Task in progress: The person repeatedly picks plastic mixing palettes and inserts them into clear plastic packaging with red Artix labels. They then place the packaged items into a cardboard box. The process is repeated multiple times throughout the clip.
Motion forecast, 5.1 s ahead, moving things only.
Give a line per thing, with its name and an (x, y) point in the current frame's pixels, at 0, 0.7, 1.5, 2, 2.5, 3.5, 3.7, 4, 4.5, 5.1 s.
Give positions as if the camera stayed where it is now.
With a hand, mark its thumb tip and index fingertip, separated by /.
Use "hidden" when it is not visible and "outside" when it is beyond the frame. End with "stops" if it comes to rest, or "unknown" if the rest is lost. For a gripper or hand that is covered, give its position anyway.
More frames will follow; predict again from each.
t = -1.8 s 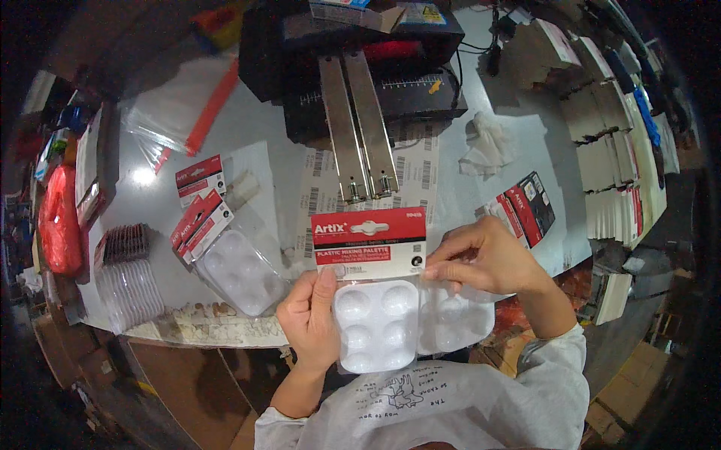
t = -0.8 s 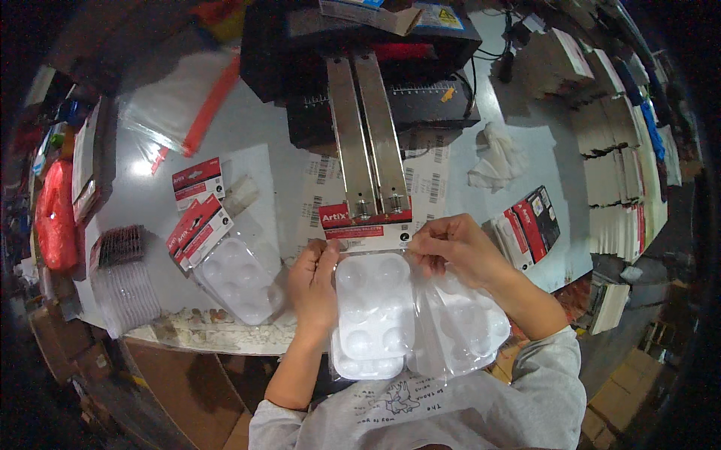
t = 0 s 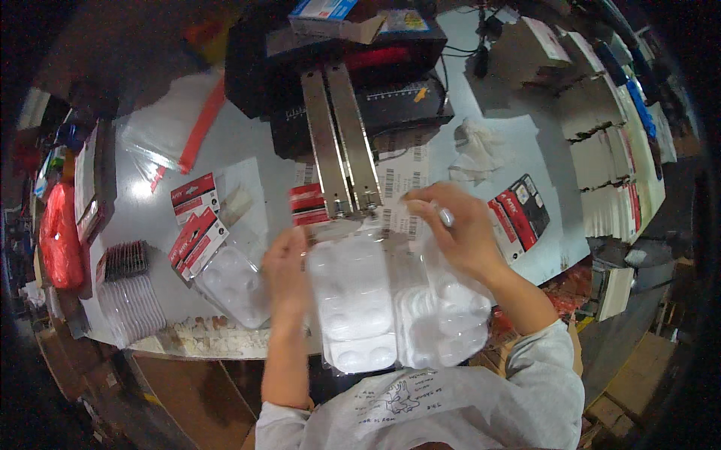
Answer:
packaged white palette with red Artix header: (344, 261) (281, 264) stops
white palette in clear bag: (360, 351) (372, 330) (375, 330) (393, 344) (369, 333) (317, 291) (227, 293) stops
red Artix header card: hidden (513, 207) (511, 213) (408, 277) (362, 256) (291, 214) (204, 235) stops
white palette in clear bag: hidden hidden hidden hidden hidden (358, 328) (358, 328) (361, 328) (356, 331) (408, 349)
red Artix header card: hidden hidden hidden hidden hidden hidden (507, 208) (507, 208) (511, 207) (431, 264)
left hand: (294, 230)/(307, 232) (330, 284)/(352, 280) (345, 290)/(349, 271) (369, 305)/(374, 303) (325, 285)/(337, 293) (262, 243)/(259, 234) (240, 276)/(227, 263) (320, 289)/(309, 289) (310, 291)/(323, 276) (385, 315)/(397, 303)
right hand: (414, 213)/(418, 195) (499, 213)/(538, 179) (503, 207)/(524, 189) (397, 292)/(407, 269) (414, 261)/(422, 254) (473, 192)/(501, 159) (479, 220)/(527, 177) (477, 223)/(514, 184) (484, 220)/(531, 184) (410, 291)/(441, 256)

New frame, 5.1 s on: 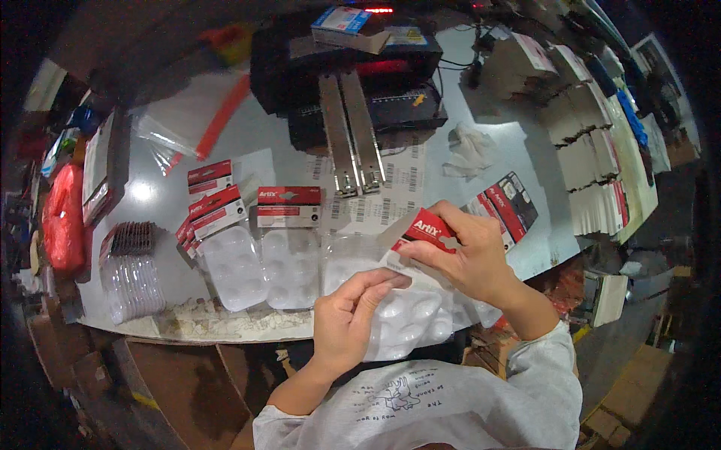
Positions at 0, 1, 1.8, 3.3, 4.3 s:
white palette in clear bag: (406, 321) (361, 301) (366, 300) (256, 246) (256, 246)
red Artix header card: (426, 243) (357, 228) (359, 228) (244, 188) (244, 188)
left hand: (384, 284)/(395, 276) (315, 252)/(325, 249) (326, 255)/(334, 263) (194, 235)/(194, 227) (415, 303)/(417, 267)
right hand: (407, 259)/(434, 230) (435, 230)/(410, 239) (402, 251)/(405, 269) (528, 187)/(520, 200) (435, 277)/(471, 247)

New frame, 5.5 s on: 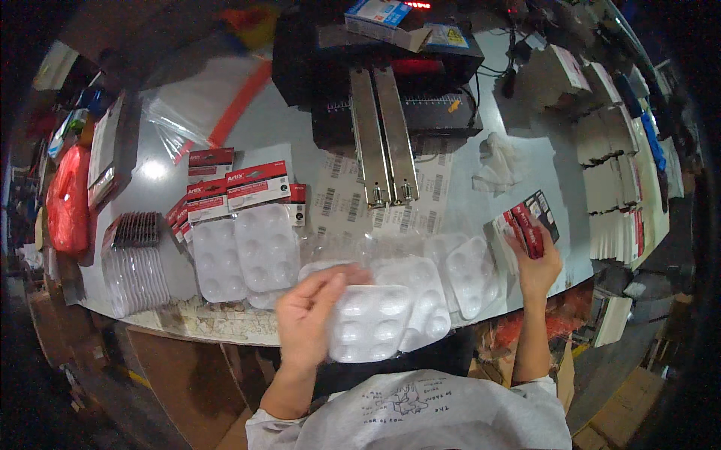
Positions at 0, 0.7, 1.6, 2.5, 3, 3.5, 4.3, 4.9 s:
white palette in clear bag: (217, 261) (217, 261) (217, 261) (217, 261) (171, 269) hidden hidden hidden
white palette in clear bag: (268, 247) (268, 247) (268, 247) (268, 247) (215, 261) hidden hidden hidden
red Artix header card: (258, 186) (258, 186) (258, 186) (258, 186) (205, 200) (213, 208) stops
white palette in clear bag: (370, 322) (402, 320) (387, 304) (241, 258) (197, 271) stops
red Artix header card: (520, 232) (432, 259) (377, 229) (219, 203) (176, 222) (188, 221) stops
white palette in clear bag: hidden hidden hidden (413, 302) (413, 302) (413, 302) (397, 333) (403, 333)
red Artix header card: hidden hidden hidden (522, 225) (521, 226) (522, 225) (435, 296) (422, 264)
left hand: (338, 278)/(346, 266) (388, 284)/(388, 283) (339, 252)/(345, 261) (264, 237)/(250, 205) (229, 250)/(223, 221) (251, 262)/(235, 237) (381, 295)/(387, 290) (389, 292)/(386, 292)
right hand: (513, 236)/(535, 222) (416, 273)/(426, 252) (427, 247)/(424, 256) (501, 241)/(546, 205) (503, 241)/(548, 205) (506, 238)/(544, 206) (404, 290)/(403, 265) (402, 285)/(434, 263)

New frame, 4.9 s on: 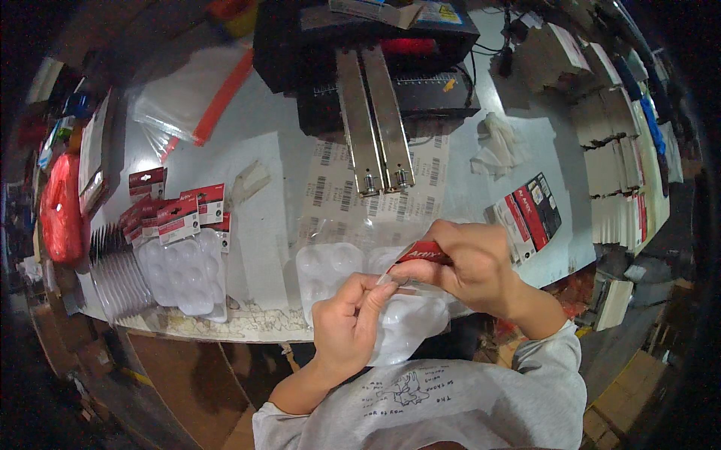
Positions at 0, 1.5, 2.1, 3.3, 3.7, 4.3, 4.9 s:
white palette in clear bag: (403, 326) (394, 286) (306, 269) (255, 265) (255, 265) (255, 265) hidden
red Artix header card: (419, 259) (373, 209) (281, 194) (239, 205) (239, 205) (239, 205) hidden
white palette in clear bag: hidden hidden (418, 291) (407, 322) (412, 317) (383, 308) (304, 273)
red Artix header card: hidden hidden (521, 213) (420, 259) (419, 252) (376, 224) (267, 198)
left hand: (386, 286)/(384, 285) (338, 237)/(346, 241) (249, 227)/(253, 225) (386, 284)/(383, 285) (390, 283)/(385, 286) (330, 250)/(338, 265) (251, 225)/(256, 220)
right hand: (399, 279)/(433, 254) (426, 220)/(422, 229) (518, 188)/(508, 196) (400, 261)/(422, 245) (404, 257)/(421, 242) (427, 244)/(421, 256) (501, 193)/(522, 169)

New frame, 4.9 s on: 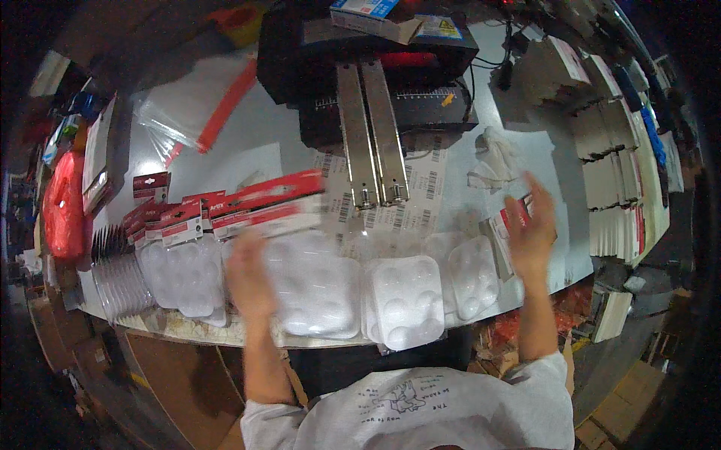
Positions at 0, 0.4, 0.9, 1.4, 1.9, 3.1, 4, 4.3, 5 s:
white palette in clear bag: (302, 281) (242, 275) stops
red Artix header card: (268, 207) (228, 215) stops
white palette in clear bag: (407, 301) (407, 301) (402, 332) (397, 333) (380, 309) (379, 275) (204, 270) stops
red Artix header card: hidden (516, 226) (422, 265) (414, 270) (371, 232) (360, 194) (182, 215) stops
white palette in clear bag: hidden hidden hidden hidden hidden (413, 322) (397, 325) (391, 331) (364, 316)
red Artix header card: hidden hidden hidden hidden hidden (515, 235) (528, 237) (415, 265) (364, 246)
left hand: (252, 233)/(256, 228) (377, 268)/(360, 263) (384, 297)/(388, 296) (375, 288)/(375, 286) (334, 250)/(345, 259) (329, 219)/(336, 233) (374, 284)/(375, 279) (380, 294)/(384, 296) (325, 267)/(335, 272)
right hand: (497, 207)/(518, 183) (495, 240)/(538, 206) (413, 275)/(431, 247) (414, 261)/(433, 239) (421, 252)/(417, 268) (416, 212)/(410, 223) (504, 245)/(516, 221) (395, 280)/(421, 254) (464, 246)/(458, 259)

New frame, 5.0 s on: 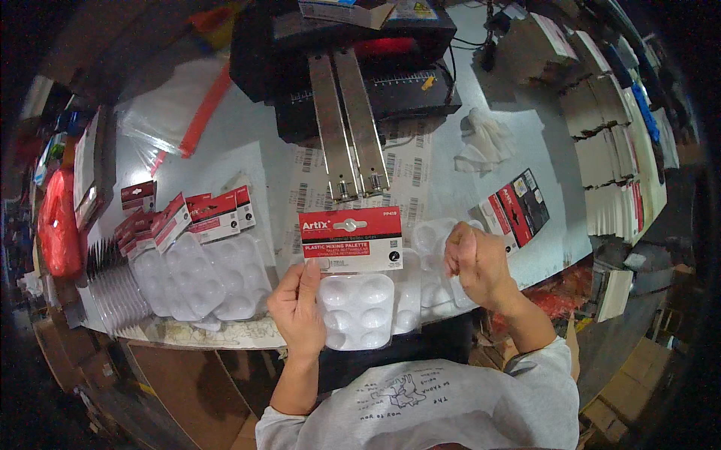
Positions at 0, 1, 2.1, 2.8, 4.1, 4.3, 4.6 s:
white palette in clear bag: (356, 310) (372, 274) (251, 270) stops
red Artix header card: (350, 240) (344, 192) (239, 207) stops
white palette in clear bag: hidden hidden (381, 288) (377, 311) (388, 332) (391, 330) (391, 324)
red Artix header card: (507, 218) (507, 218) (508, 211) (515, 208) (410, 268) (402, 276) (405, 284)
left hand: (311, 264)/(322, 268) (313, 217)/(324, 226) (343, 257)/(333, 253) (362, 270)/(375, 255) (372, 295)/(374, 291) stops
right hand: (454, 233)/(450, 247) (404, 204)/(396, 218) (490, 234)/(532, 190) (515, 217)/(527, 195) (413, 258)/(413, 240) (413, 271)/(416, 263) (404, 287)/(423, 272)

